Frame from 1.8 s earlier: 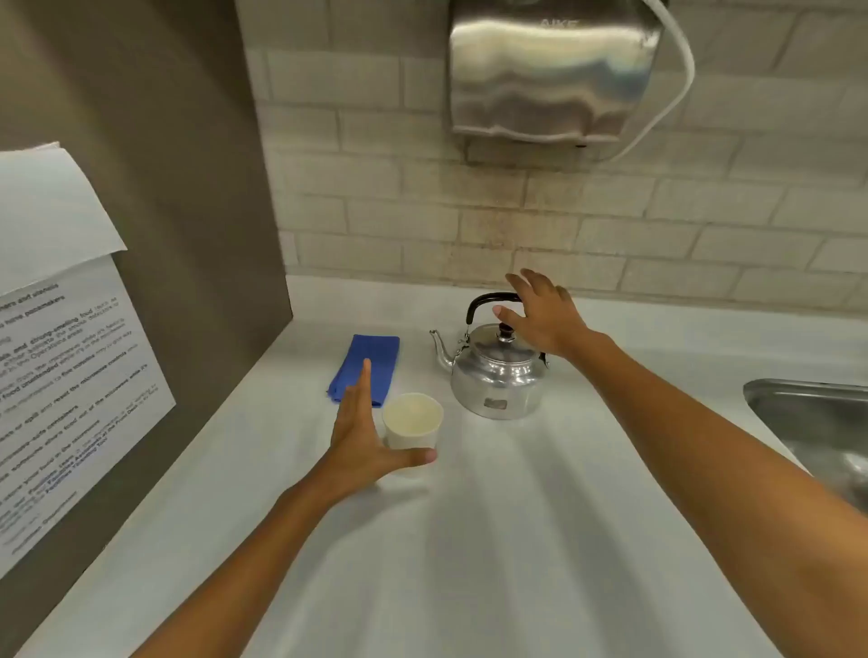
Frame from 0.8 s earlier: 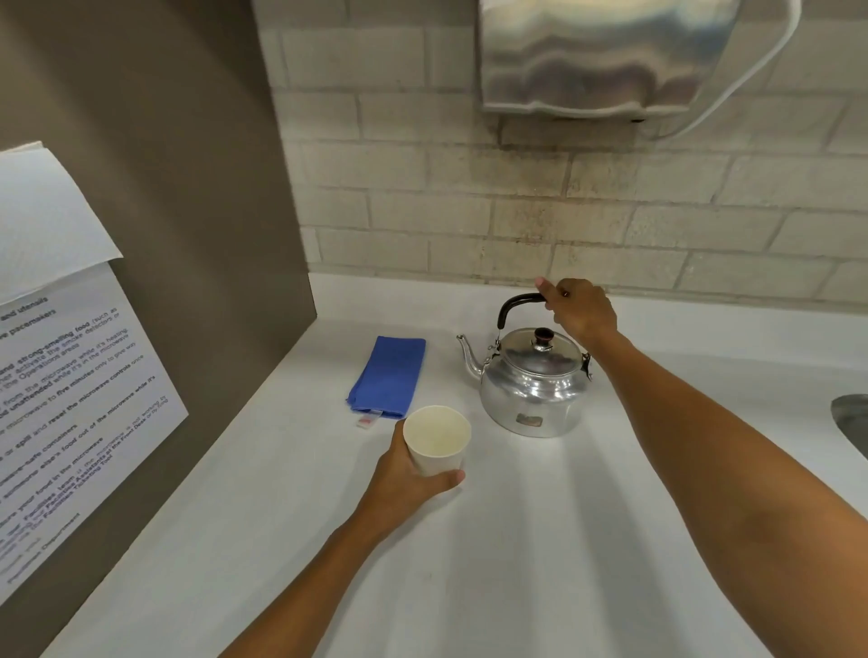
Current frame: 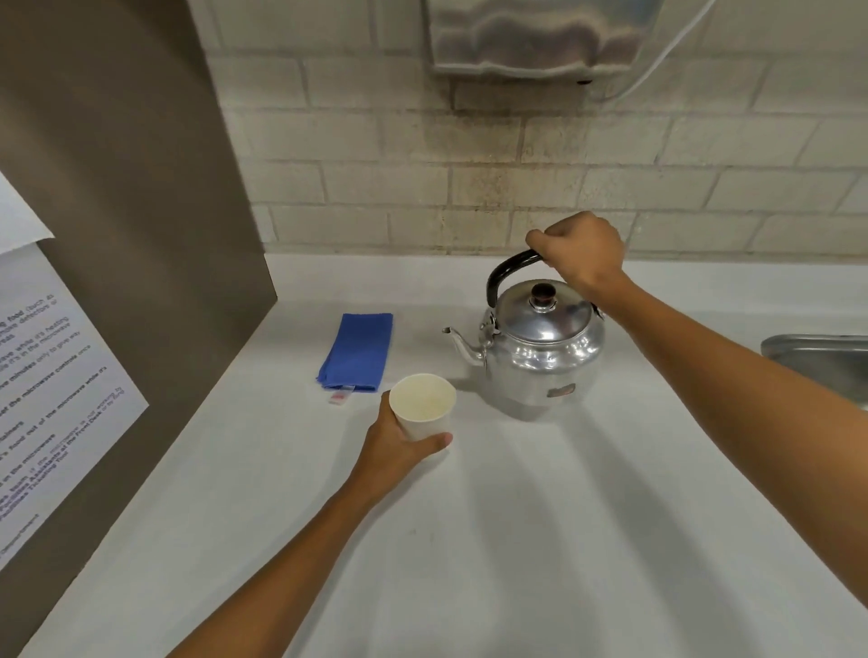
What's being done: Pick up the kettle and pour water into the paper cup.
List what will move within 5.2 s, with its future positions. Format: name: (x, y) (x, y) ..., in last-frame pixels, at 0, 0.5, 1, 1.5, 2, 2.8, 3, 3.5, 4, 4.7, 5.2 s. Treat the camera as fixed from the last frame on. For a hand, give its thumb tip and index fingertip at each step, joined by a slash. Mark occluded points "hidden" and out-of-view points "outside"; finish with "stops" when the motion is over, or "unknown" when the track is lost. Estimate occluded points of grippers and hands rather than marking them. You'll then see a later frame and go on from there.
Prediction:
silver kettle with black handle: (540, 345) (555, 357) (545, 349) (538, 339) (548, 332) (554, 324) (556, 321) (558, 317) (560, 318) (552, 333) (539, 344)
right hand: (537, 236)/(561, 259) (536, 243)/(563, 268) (502, 247)/(535, 266) (485, 242)/(516, 258) (486, 236)/(517, 253) (485, 234)/(517, 246) (487, 228)/(519, 242) (490, 225)/(521, 239) (491, 223)/(521, 240) (503, 233)/(536, 252) (533, 234)/(545, 262)

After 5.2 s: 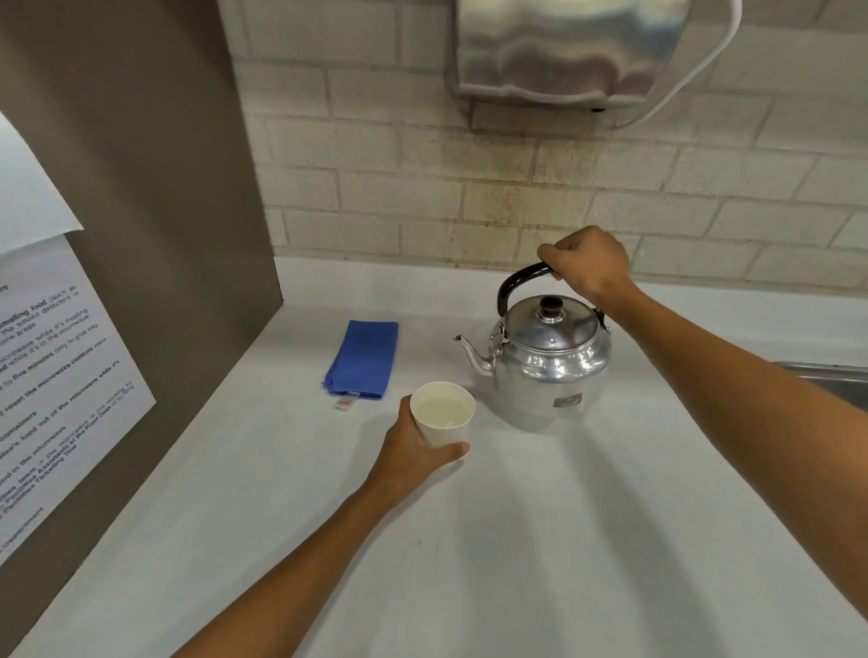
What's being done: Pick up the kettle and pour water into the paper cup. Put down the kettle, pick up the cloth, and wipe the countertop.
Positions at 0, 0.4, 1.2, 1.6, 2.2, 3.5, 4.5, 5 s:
silver kettle with black handle: (549, 358) (522, 348) (511, 346) stops
folded blue cloth: (364, 360) (364, 360) (364, 360) (364, 360) (364, 360) (390, 399) (361, 442) (354, 519)
left hand: (471, 444)/(430, 396) (471, 446)/(430, 393) (469, 445)/(431, 394) (469, 446)/(431, 396) (371, 417)/(359, 360) (393, 391)/(393, 362) (368, 428)/(378, 395) (385, 499)/(384, 453)
right hand: (547, 251)/(557, 279) (537, 254)/(536, 275) (525, 261)/(522, 280) (526, 266)/(522, 283) (518, 313)/(514, 296) (497, 442)/(519, 410) stops

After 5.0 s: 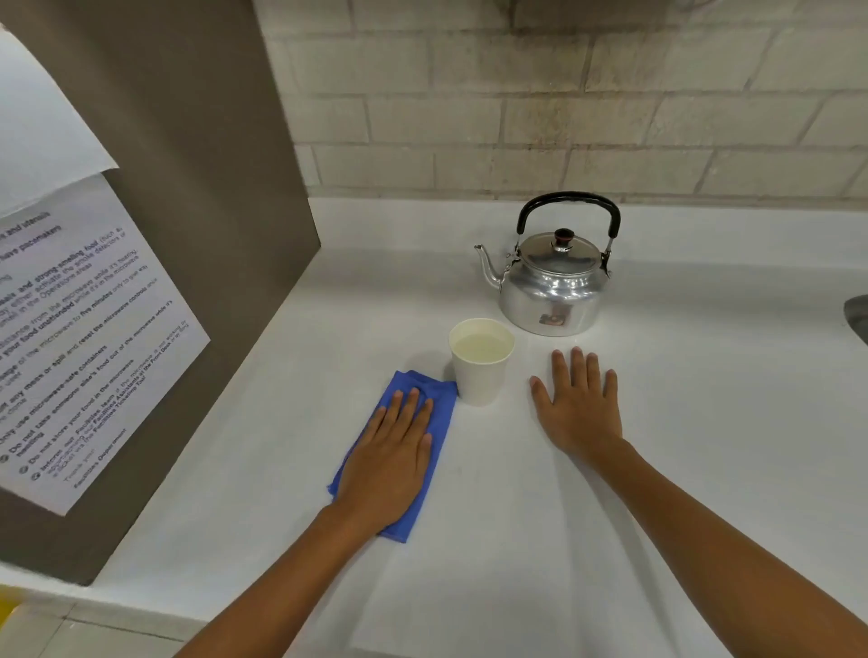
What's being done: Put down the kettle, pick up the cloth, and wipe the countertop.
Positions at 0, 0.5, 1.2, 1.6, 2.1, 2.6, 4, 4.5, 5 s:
folded blue cloth: (397, 449) (448, 503) (512, 509) (579, 490) (565, 468) (575, 436) (626, 394) (679, 422) (556, 489)
left hand: (426, 431)/(424, 388) (475, 474)/(464, 424) (539, 485)/(526, 431) (577, 456)/(569, 405) (423, 413)/(409, 376) stops
right hand: (537, 381)/(561, 350) (536, 382)/(560, 350) (542, 381)/(561, 350) (571, 408)/(579, 372) (523, 435)/(554, 391) (544, 418)/(540, 374) (599, 377)/(605, 342) (650, 401)/(658, 364) (517, 464)/(534, 412)

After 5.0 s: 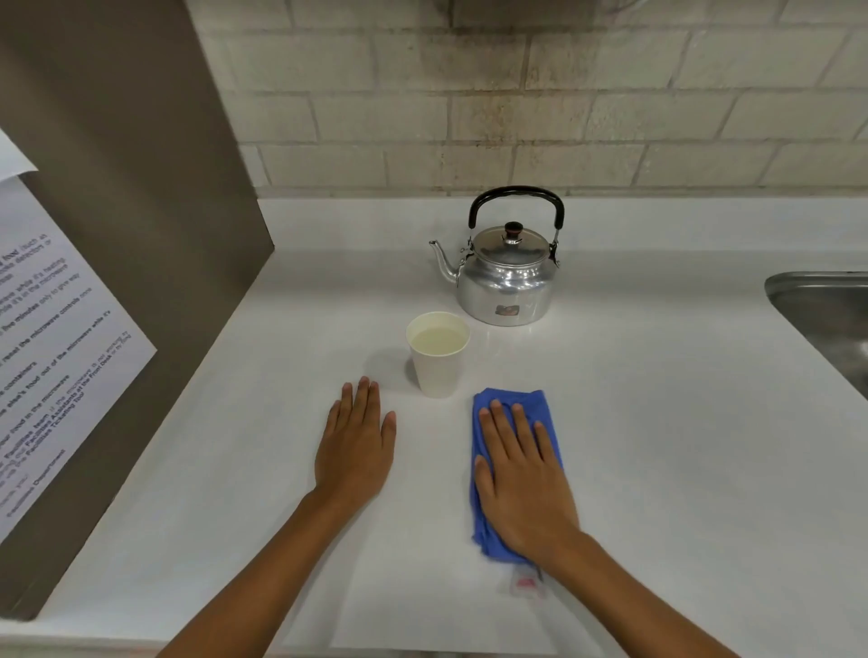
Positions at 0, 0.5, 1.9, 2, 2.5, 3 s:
folded blue cloth: (515, 469) (425, 488) (353, 408) (353, 407) (363, 395) (366, 349)
left hand: (386, 410)/(368, 375) (349, 411)/(333, 376) (365, 388)/(338, 358) (366, 389)/(340, 359) (386, 381)/(372, 343) (386, 337)/(379, 309)
right hand: (479, 450)/(492, 399) (384, 469)/(394, 414) (484, 435)/(476, 412) (501, 418)/(499, 387) (496, 385)/(498, 349) (494, 386)/(500, 347)

